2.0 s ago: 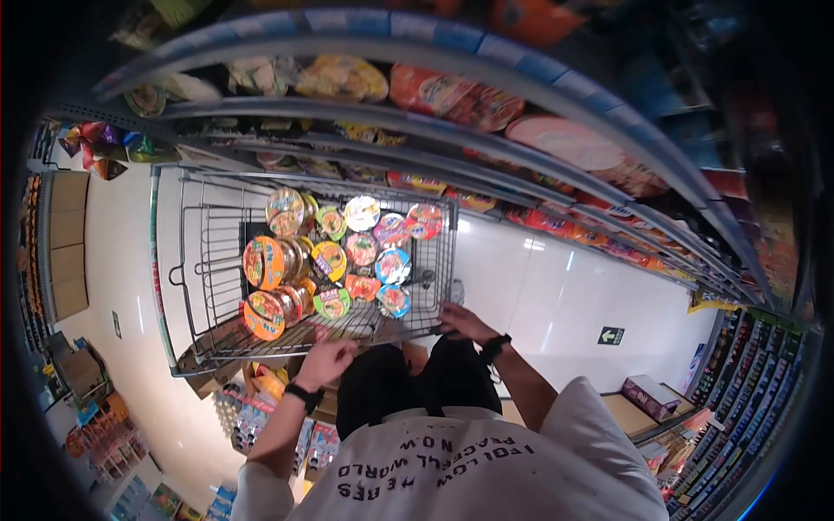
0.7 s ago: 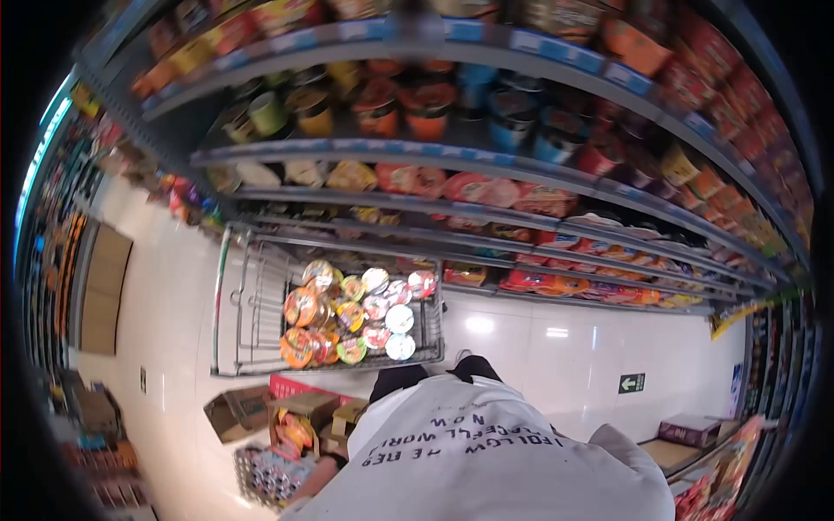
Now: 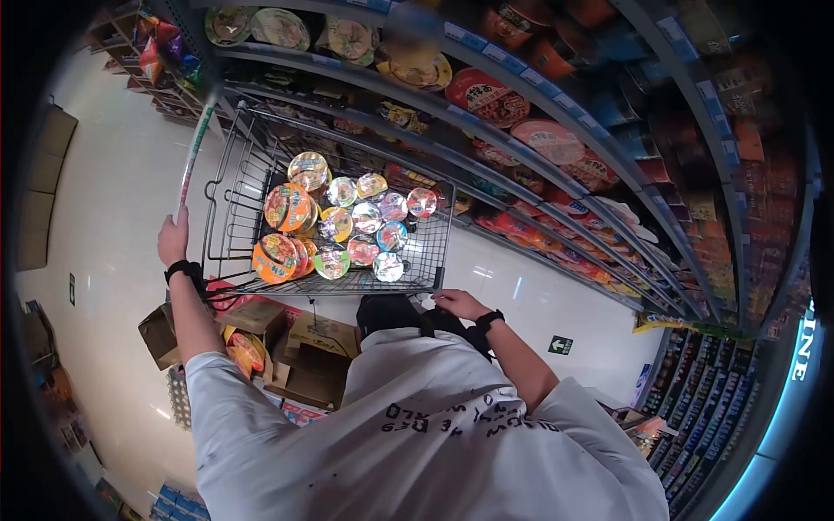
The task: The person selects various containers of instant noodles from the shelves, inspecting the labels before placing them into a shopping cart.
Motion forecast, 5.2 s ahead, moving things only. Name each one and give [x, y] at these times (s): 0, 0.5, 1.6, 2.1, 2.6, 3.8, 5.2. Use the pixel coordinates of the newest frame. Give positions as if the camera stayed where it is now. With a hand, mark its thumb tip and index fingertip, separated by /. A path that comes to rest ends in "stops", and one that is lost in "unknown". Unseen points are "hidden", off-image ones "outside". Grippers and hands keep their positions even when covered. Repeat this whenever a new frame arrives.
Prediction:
metal shopping cart: [326, 215] [342, 224] [415, 249] [433, 261] [457, 261] [635, 337] [635, 337]
left hand: [186, 210]/[173, 219] [204, 226]/[192, 230] [325, 288]/[285, 263] [349, 288]/[315, 259] [382, 287]/[349, 259] unknown
right hand: [439, 298]/[435, 297] [476, 298]/[471, 301] [535, 336]/[528, 336] [529, 342]/[523, 342] [554, 328]/[547, 328] [782, 239]/[794, 234] [785, 233]/[793, 227]

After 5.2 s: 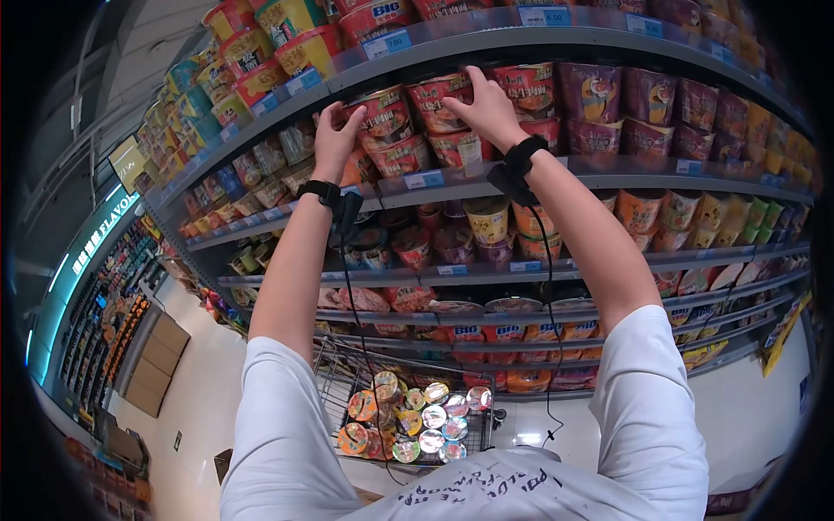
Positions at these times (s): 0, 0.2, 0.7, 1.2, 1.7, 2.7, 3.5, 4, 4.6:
red instant noodle bowl: [379, 116] [378, 117] [377, 118] [361, 123] [365, 233] [387, 415] [409, 399] [400, 410] [385, 417]
red instant noodle bowl: [442, 102] [441, 102] [439, 105] [431, 108] [475, 306] [460, 388] [473, 376] [455, 386] [448, 392]
left hand: [362, 109]/[346, 105] [383, 109]/[348, 105] [379, 113]/[365, 109] [349, 123]/[349, 122] unknown
right hand: [448, 101]/[469, 66] [433, 109]/[465, 67] [433, 98]/[471, 72] [441, 96]/[465, 73] [479, 355]/[517, 260] [484, 388]/[470, 341] [505, 345]/[486, 350] [473, 373]/[466, 371] [473, 370]/[456, 374]

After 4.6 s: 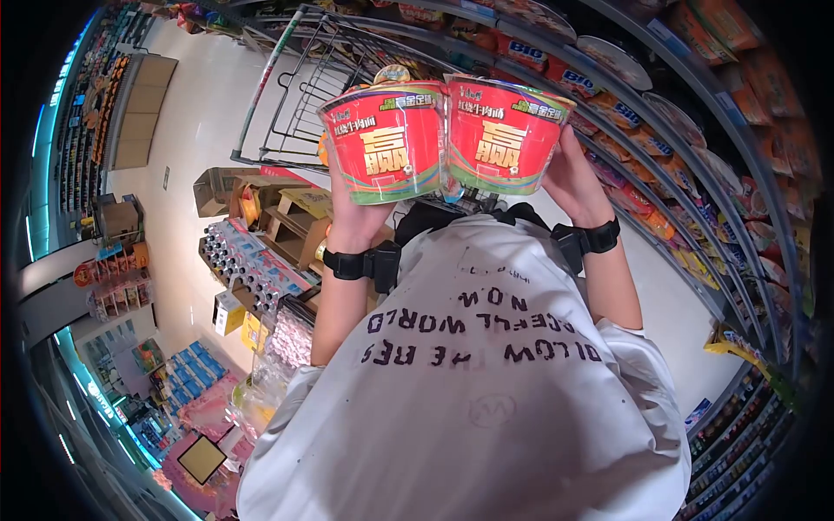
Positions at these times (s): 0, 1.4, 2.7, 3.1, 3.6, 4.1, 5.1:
red instant noodle bowl: [384, 141] [379, 117] [365, 123] [337, 109] [309, 91] [291, 84] [269, 81]
red instant noodle bowl: [504, 134] [481, 96] [424, 78] [326, 65] [268, 71] [235, 79] [201, 97]
left hand: [332, 141]/[380, 122] [340, 130]/[374, 118] [304, 121]/[339, 105] [286, 109]/[321, 94] [258, 80]/[301, 69] [248, 77]/[283, 65] [238, 91]/[278, 78]
right hand: [570, 125]/[528, 112] [542, 109]/[515, 104] [511, 103]/[488, 101] [448, 97]/[447, 86] [427, 98]/[414, 90] [381, 105]/[387, 89] [350, 62]/[325, 78]

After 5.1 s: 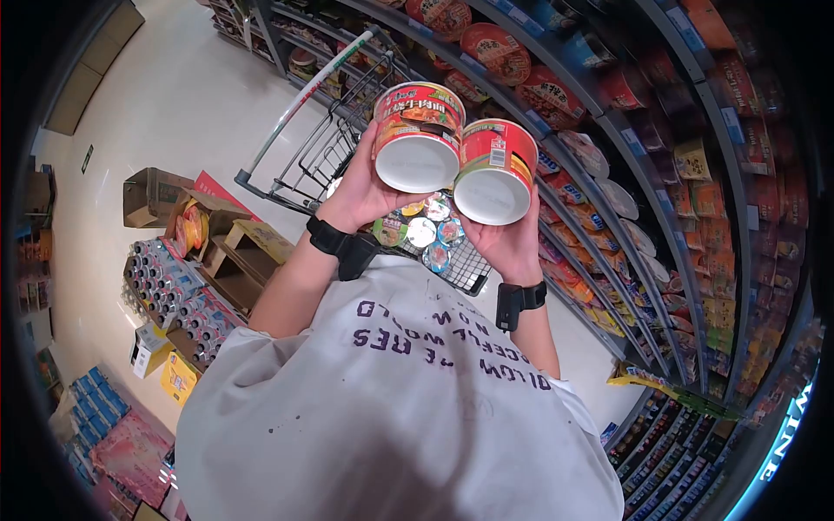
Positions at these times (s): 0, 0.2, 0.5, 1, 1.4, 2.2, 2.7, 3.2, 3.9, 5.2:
red instant noodle bowl: [418, 135] [413, 134] [405, 151] [387, 191] [374, 215] [349, 181] [348, 179] [350, 184] [347, 184] [394, 198]
red instant noodle bowl: [495, 169] [499, 166] [507, 183] [500, 231] [455, 228] [428, 124] [401, 128] stops
left hand: [371, 122]/[421, 135] [358, 125]/[413, 136] [336, 138]/[388, 134] [345, 176]/[374, 156] [354, 235]/[363, 163] [357, 199]/[334, 164] [357, 203]/[334, 162] [351, 208]/[334, 167] [338, 206]/[326, 171] [626, 212]/[634, 189]
right hand: [538, 186]/[486, 173] [542, 185]/[489, 171] [553, 205]/[514, 184] [512, 282]/[504, 224] [480, 247]/[470, 209] [424, 140]/[453, 116] [409, 145]/[426, 137] [419, 139]/[423, 135] [455, 291]/[454, 283] [646, 259]/[643, 250]

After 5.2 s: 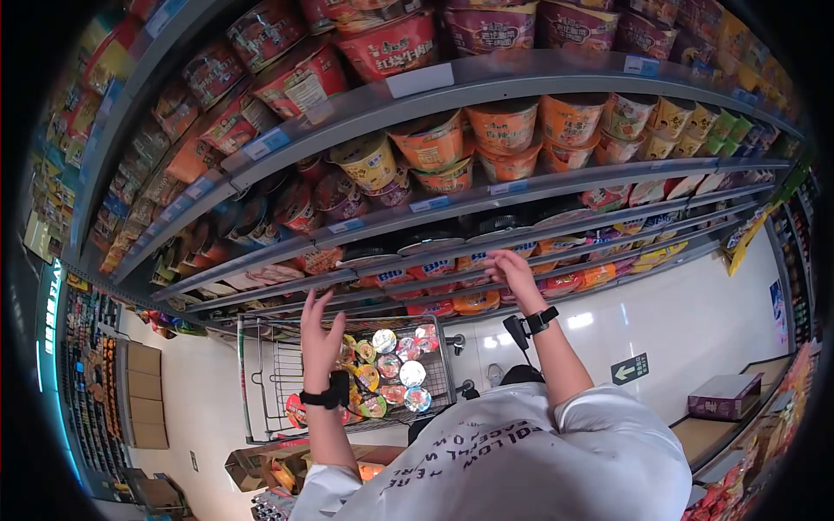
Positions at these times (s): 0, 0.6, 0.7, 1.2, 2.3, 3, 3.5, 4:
small yellow noodle cup: [366, 162] [369, 162] [367, 163] [367, 274] [361, 379] [366, 367] [367, 360] [360, 353]
left hand: [340, 317]/[327, 295] [378, 158]/[346, 144] [375, 160]/[343, 146] [396, 307]/[314, 250] [318, 383]/[299, 353] [333, 371]/[343, 358] [346, 376]/[355, 363] [334, 377]/[335, 362]
right hand: [497, 258]/[487, 254] [452, 182]/[442, 176] [447, 188]/[436, 184] [409, 286]/[382, 222] [388, 374]/[362, 341] [395, 379]/[373, 341] [374, 353]/[367, 344] [380, 350]/[372, 334]

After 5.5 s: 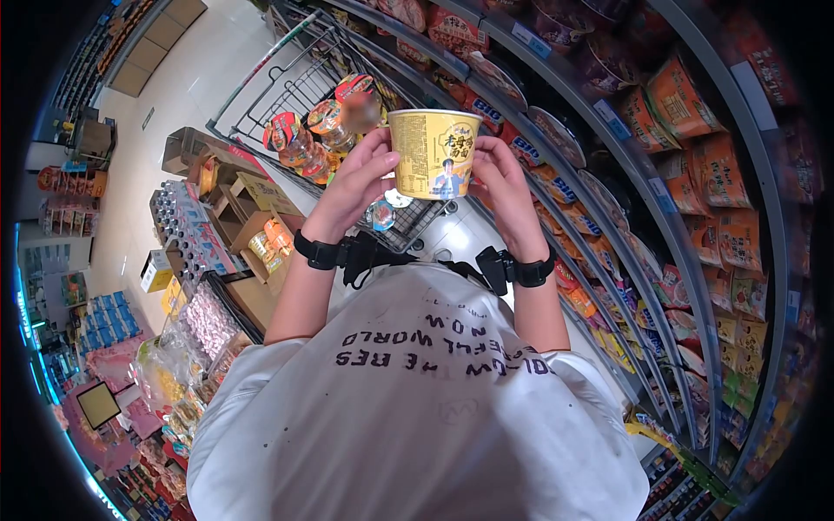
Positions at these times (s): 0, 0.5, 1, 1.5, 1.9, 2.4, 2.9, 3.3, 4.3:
small yellow noodle cup: [433, 154] [426, 143] [429, 145] [417, 156] [421, 162] [404, 182] [432, 190] [433, 200] [429, 204]
left hand: [394, 151]/[406, 131] [379, 145]/[386, 127] [380, 154]/[389, 128] [373, 153]/[395, 132] [394, 178]/[393, 146] [408, 200]/[402, 162] [421, 203]/[442, 173] [426, 200]/[446, 186] [423, 210]/[445, 192]
right hand: [477, 158]/[470, 145] [466, 158]/[466, 141] [464, 161]/[461, 145] [459, 166]/[455, 151] [457, 164]/[446, 154] [420, 192]/[416, 185] [424, 199]/[416, 197] [423, 208]/[425, 209] [422, 212]/[417, 210]

